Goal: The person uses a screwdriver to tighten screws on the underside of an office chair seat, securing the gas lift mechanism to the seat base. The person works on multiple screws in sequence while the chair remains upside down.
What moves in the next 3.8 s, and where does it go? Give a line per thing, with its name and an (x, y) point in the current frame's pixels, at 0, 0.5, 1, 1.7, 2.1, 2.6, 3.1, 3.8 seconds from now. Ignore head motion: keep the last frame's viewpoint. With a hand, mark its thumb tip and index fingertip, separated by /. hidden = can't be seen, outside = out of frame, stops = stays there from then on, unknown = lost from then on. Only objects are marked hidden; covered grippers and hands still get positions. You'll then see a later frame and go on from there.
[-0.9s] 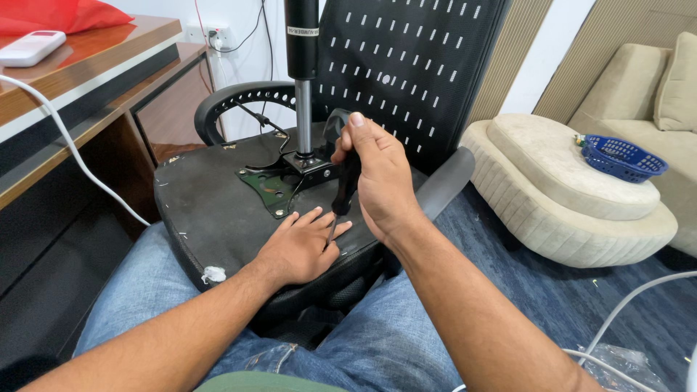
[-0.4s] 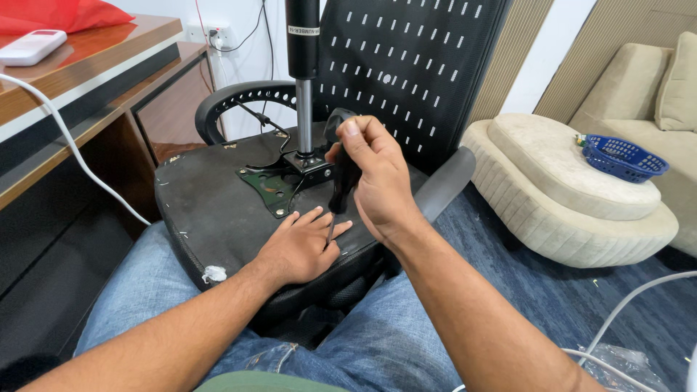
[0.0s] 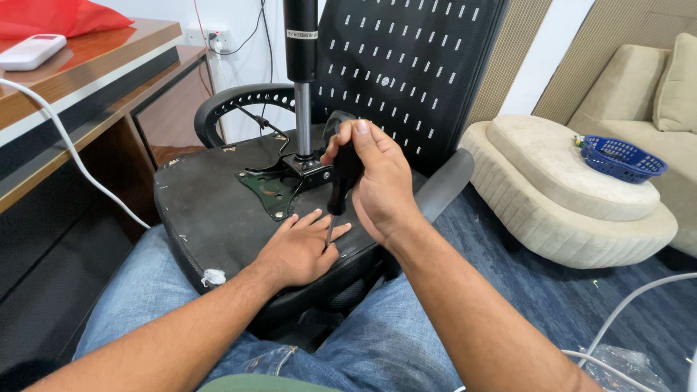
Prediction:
right hand: (361, 119)/(340, 143) (346, 128)/(334, 138) (357, 123)/(331, 138) (341, 130)/(322, 133) (335, 131)/(326, 131) (342, 131)/(322, 128) (322, 139)/(327, 134) (326, 140)/(329, 130)

